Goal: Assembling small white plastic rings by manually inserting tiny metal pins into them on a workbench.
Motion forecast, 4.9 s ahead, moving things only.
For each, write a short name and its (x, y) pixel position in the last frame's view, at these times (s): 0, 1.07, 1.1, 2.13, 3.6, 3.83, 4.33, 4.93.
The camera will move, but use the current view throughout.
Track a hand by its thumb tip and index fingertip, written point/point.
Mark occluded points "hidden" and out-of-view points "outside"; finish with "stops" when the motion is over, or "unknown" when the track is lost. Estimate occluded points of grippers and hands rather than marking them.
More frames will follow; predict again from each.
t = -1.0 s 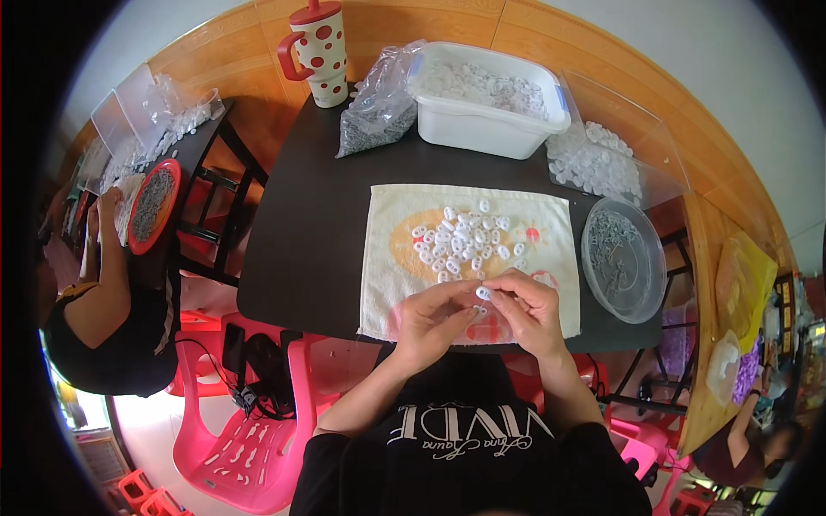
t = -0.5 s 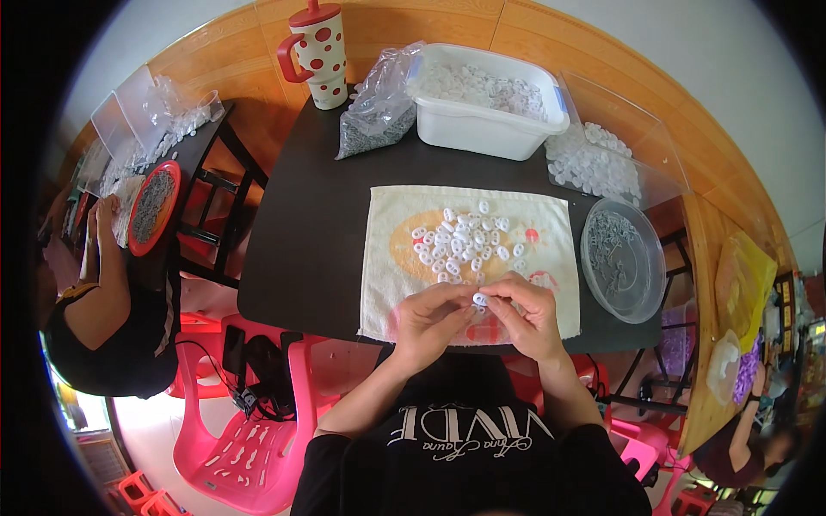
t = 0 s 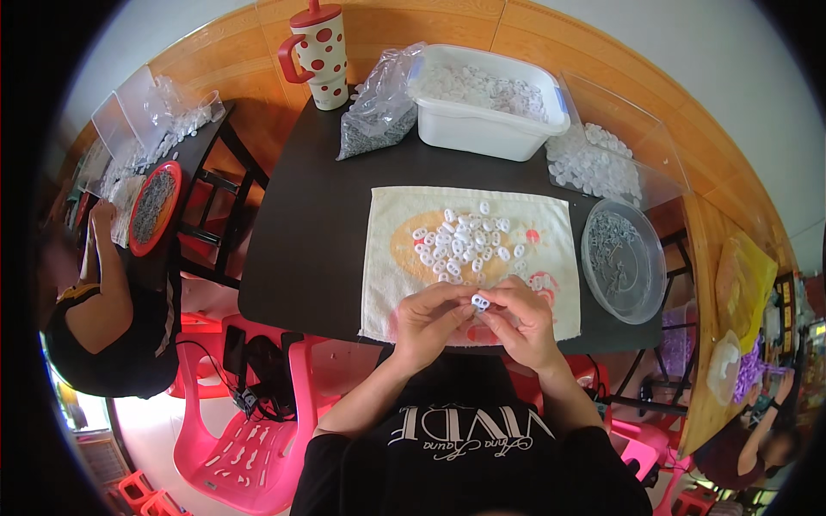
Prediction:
white oval plastic ring cap: (480, 302) hidden hidden hidden (497, 252) (501, 252) (507, 252) (507, 252)
left hand: (469, 310)/(474, 289) (466, 320)/(476, 306) (466, 321)/(475, 308) (452, 337)/(464, 324) (469, 321)/(473, 310) (465, 305)/(470, 294) (468, 302)/(476, 290) (468, 309)/(474, 297)
right hand: (487, 310)/(482, 295) (493, 331)/(482, 314) (492, 333)/(481, 315) (488, 344)/(478, 323) (504, 259)/(500, 248) (505, 267)/(503, 264) (592, 273)/(591, 270) (616, 273)/(615, 265)

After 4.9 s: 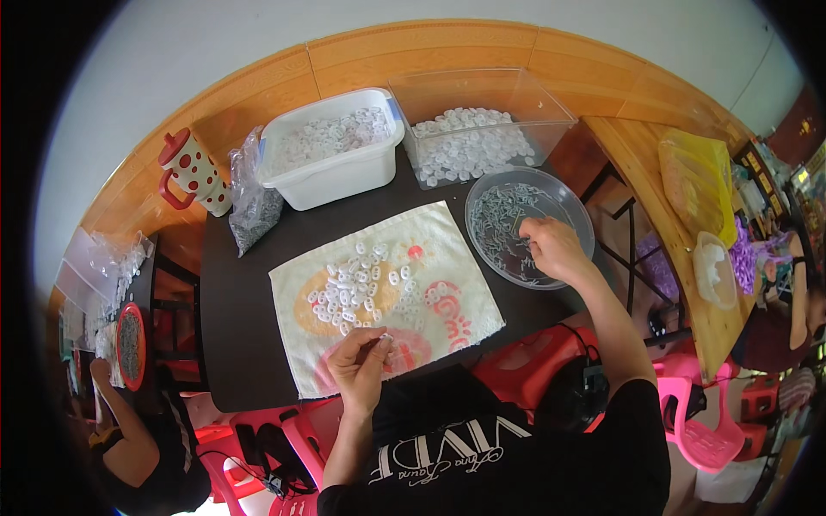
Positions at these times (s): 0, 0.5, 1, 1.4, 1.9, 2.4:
tiny metal pin: (520, 233) (424, 293) (411, 308) (410, 310) stops
right hand: (533, 241)/(527, 234) (452, 304)/(434, 292) (423, 307)/(410, 304) (418, 328)/(405, 320) (423, 326)/(412, 320) (419, 317)/(411, 314)

